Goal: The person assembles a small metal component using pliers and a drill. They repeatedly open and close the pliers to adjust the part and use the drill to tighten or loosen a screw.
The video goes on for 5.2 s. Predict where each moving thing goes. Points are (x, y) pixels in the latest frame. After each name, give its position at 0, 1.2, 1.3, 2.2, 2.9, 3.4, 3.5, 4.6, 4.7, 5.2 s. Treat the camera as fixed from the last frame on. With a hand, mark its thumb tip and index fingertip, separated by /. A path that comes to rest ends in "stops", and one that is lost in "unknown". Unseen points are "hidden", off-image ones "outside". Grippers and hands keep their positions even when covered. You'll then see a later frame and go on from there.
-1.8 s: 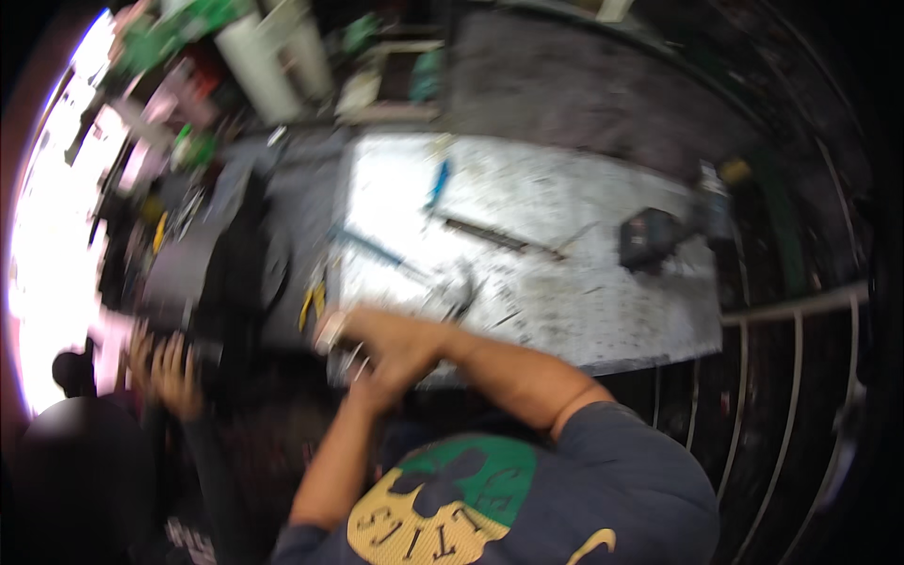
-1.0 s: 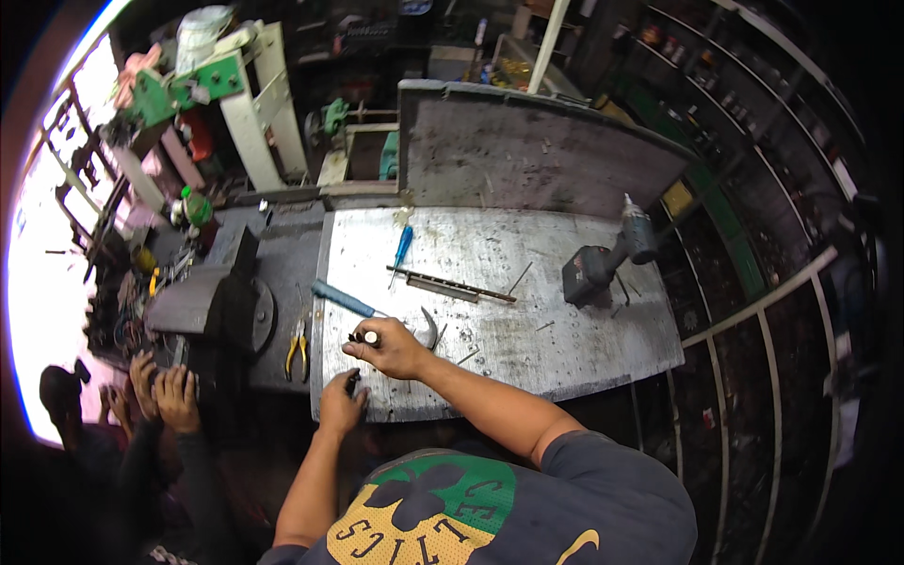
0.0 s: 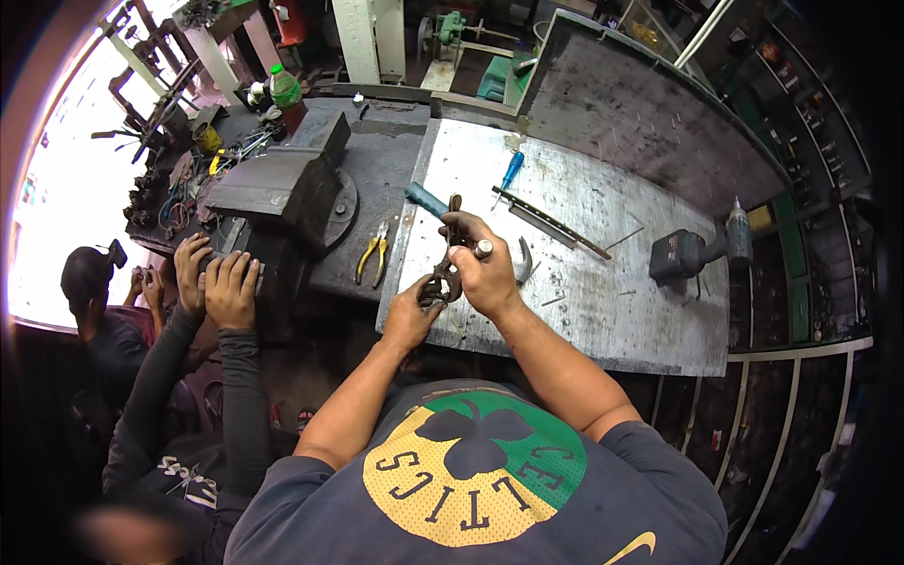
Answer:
rusty locking pliers: (451, 263) (443, 241) (441, 238) (421, 249) (404, 241) (428, 274) (433, 272) (427, 241) (435, 251) (447, 252)
left hand: (443, 303)/(434, 276) (472, 272)/(462, 257) (470, 268)/(461, 259) (462, 270)/(447, 261) (451, 260)/(430, 246) (451, 258)/(428, 250) (454, 259)/(426, 241) (407, 290)/(419, 253) (412, 295)/(422, 258) (456, 286)/(429, 236)
right hand: (458, 249)/(447, 218) (435, 256)/(428, 215) (436, 253)/(426, 215) (465, 277)/(472, 268) (449, 275)/(452, 262) (437, 268)/(438, 257) (444, 267)/(440, 257) (416, 239)/(429, 217) (433, 237)/(443, 221) (441, 244)/(447, 224)

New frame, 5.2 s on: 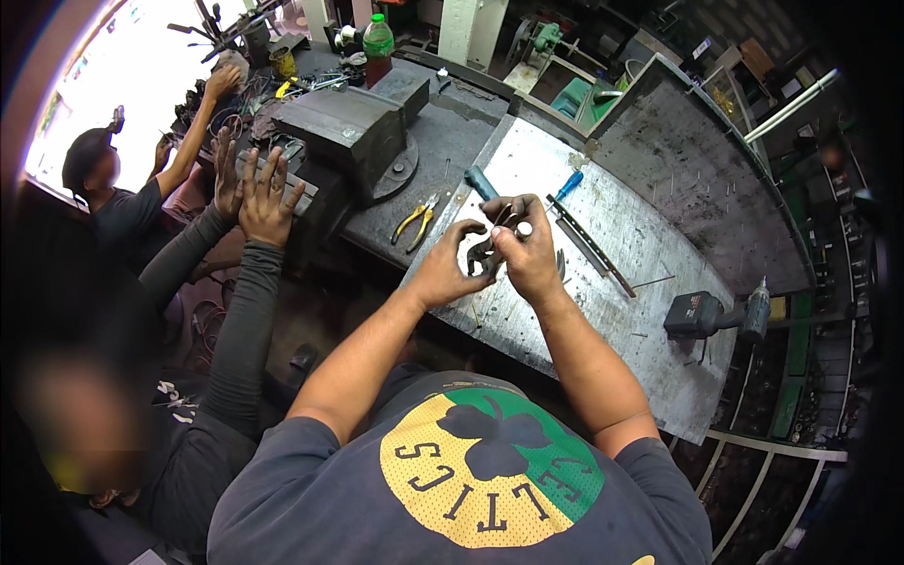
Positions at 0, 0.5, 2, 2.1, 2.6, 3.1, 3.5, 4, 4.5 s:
rusty locking pliers: (494, 242) (507, 237) (510, 227) (511, 228) (509, 227) (501, 224) (501, 223) (498, 231) (490, 235)
left hand: (489, 278)/(478, 223) (518, 285)/(514, 254) (536, 255)/(512, 189) (535, 255)/(509, 193) (536, 251)/(502, 197) (525, 250)/(497, 208) (525, 247)/(512, 216) (501, 268)/(501, 233) (494, 275)/(490, 256)
right hand: (495, 231)/(506, 214) (524, 247)/(537, 233) (530, 234)/(552, 233) (527, 232)/(547, 232) (522, 234)/(544, 230) (501, 251)/(518, 193) (504, 217)/(495, 181) (485, 221)/(496, 203) (468, 232)/(476, 224)

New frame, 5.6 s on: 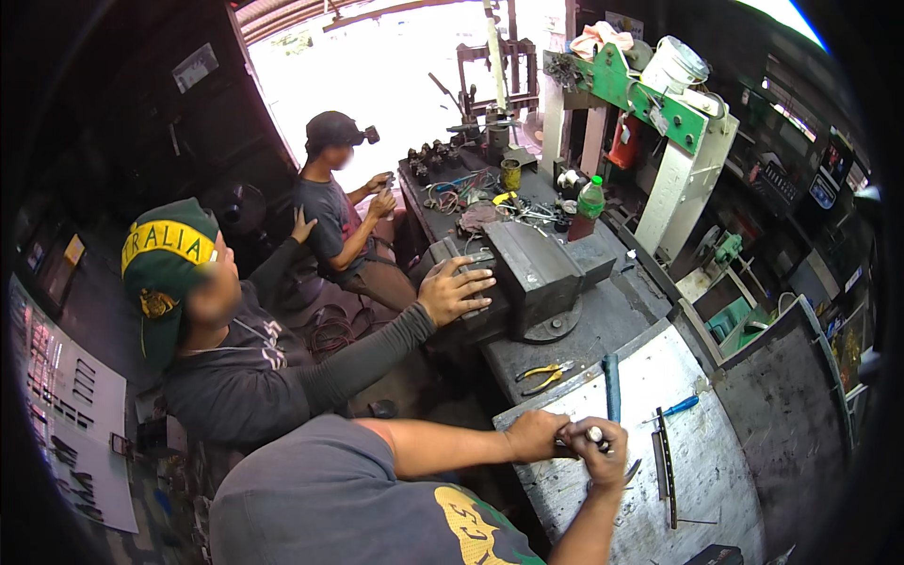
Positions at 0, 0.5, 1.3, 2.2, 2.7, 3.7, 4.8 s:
rusty locking pliers: (582, 438) (592, 423) (577, 426) (601, 442) (594, 447) (591, 443) (583, 464)
left hand: (568, 449)/(565, 427) (574, 445)/(586, 422) (563, 450)/(574, 437) (548, 458)/(558, 430) (554, 461)/(565, 437) (554, 458)/(564, 438) (545, 458)/(562, 450)
right hand: (570, 436)/(572, 431) (572, 437)/(583, 420) (560, 409)/(572, 404) (633, 428)/(637, 438) (619, 435)/(632, 414) (607, 425)/(623, 402) (608, 443)/(643, 449)

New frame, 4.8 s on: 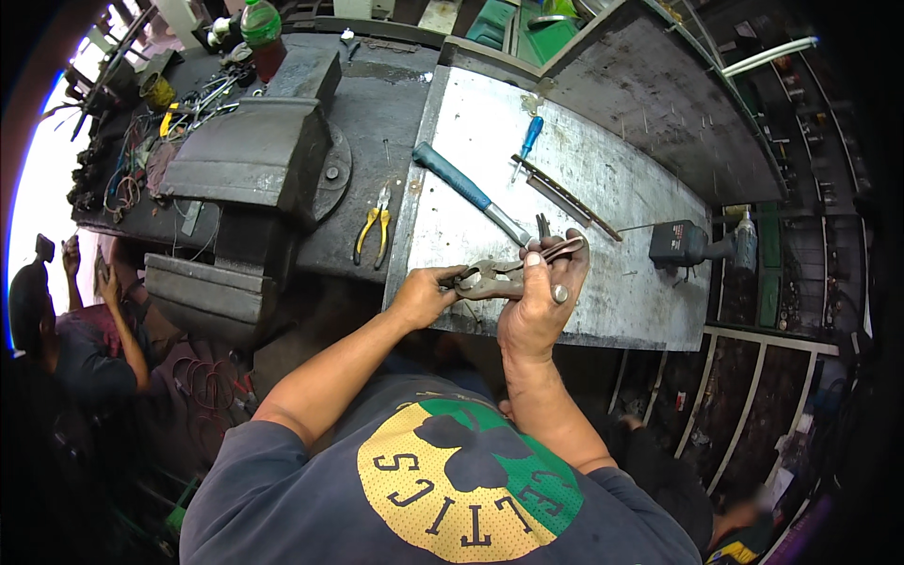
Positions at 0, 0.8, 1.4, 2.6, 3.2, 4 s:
rusty locking pliers: (508, 278) (518, 251) (541, 264) (518, 280) (527, 283) (534, 260)
left hand: (459, 294)/(464, 270) (506, 300)/(530, 278) (519, 296)/(528, 250) (530, 300)/(538, 251) (537, 305)/(540, 262) (529, 282)/(522, 260)
right hand: (531, 260)/(566, 231) (494, 247)/(542, 222) (525, 267)/(551, 241) (536, 294)/(596, 236) (542, 299)/(605, 243) (505, 272)/(542, 230)

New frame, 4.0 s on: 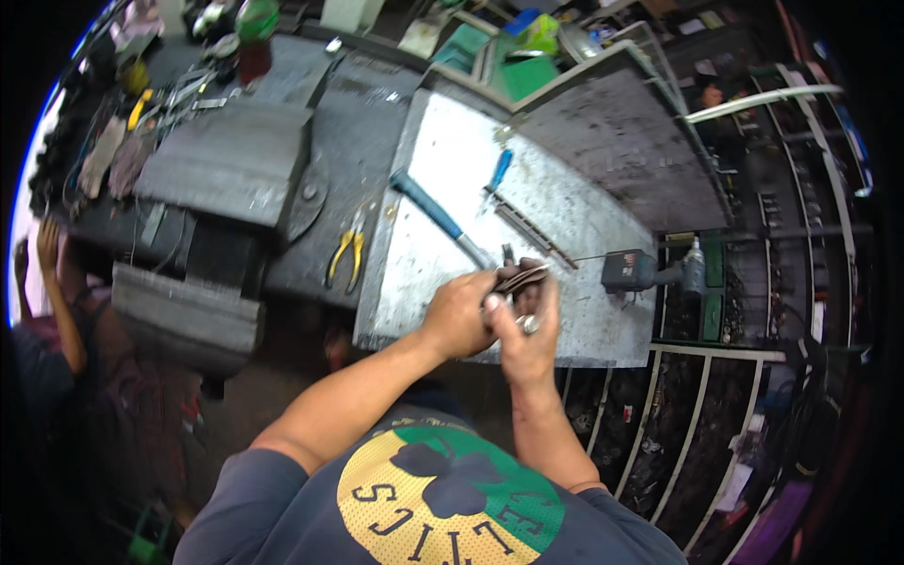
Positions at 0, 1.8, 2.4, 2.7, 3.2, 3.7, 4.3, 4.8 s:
rusty locking pliers: (514, 290) (461, 286) (443, 299) (452, 305) (453, 295) (446, 290) (443, 285) (462, 286)
left hand: (506, 310)/(499, 289) (460, 293)/(453, 265) (421, 319)/(423, 293) (452, 314)/(439, 293) (457, 309)/(429, 271) (454, 307)/(425, 275) (442, 301)/(436, 260) (441, 314)/(427, 278)
right hand: (492, 301)/(524, 263) (466, 323)/(455, 311) (443, 337)/(456, 292) (470, 331)/(462, 324) (466, 324)/(459, 309) (462, 323)/(453, 309) (444, 328)/(439, 285) (481, 315)/(481, 278)

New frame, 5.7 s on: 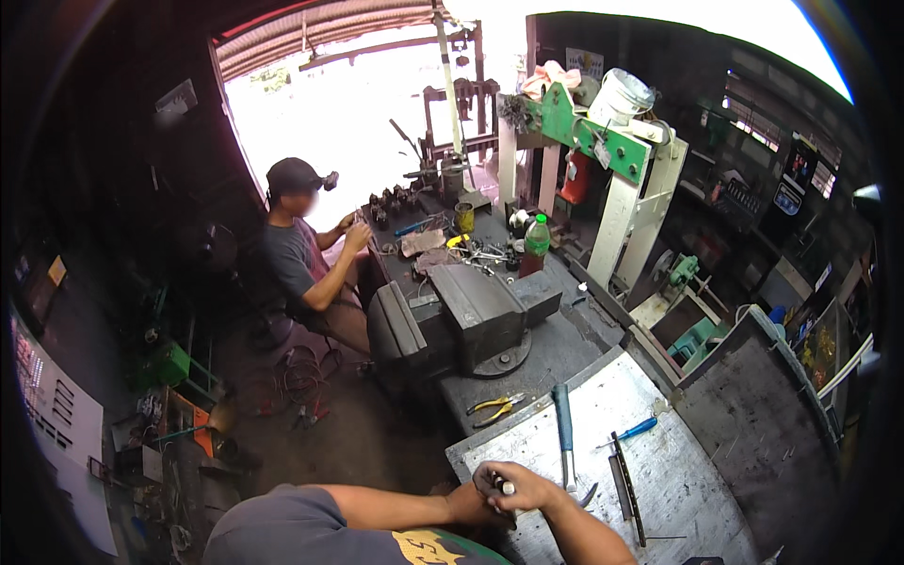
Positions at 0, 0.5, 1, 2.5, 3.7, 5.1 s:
rusty locking pliers: (496, 487) (546, 473) (535, 474) (536, 482) (520, 470) (535, 469)
left hand: (511, 520)/(516, 492) (493, 478)/(500, 465) (501, 486)/(518, 468) (527, 499)/(539, 489) (496, 483)/(531, 467) (523, 490)/(537, 470)
right hand: (491, 503)/(476, 483) (542, 468)/(579, 448) (566, 485)/(579, 471) (558, 459)/(560, 467) (492, 454)/(522, 442) (520, 483)/(533, 471)

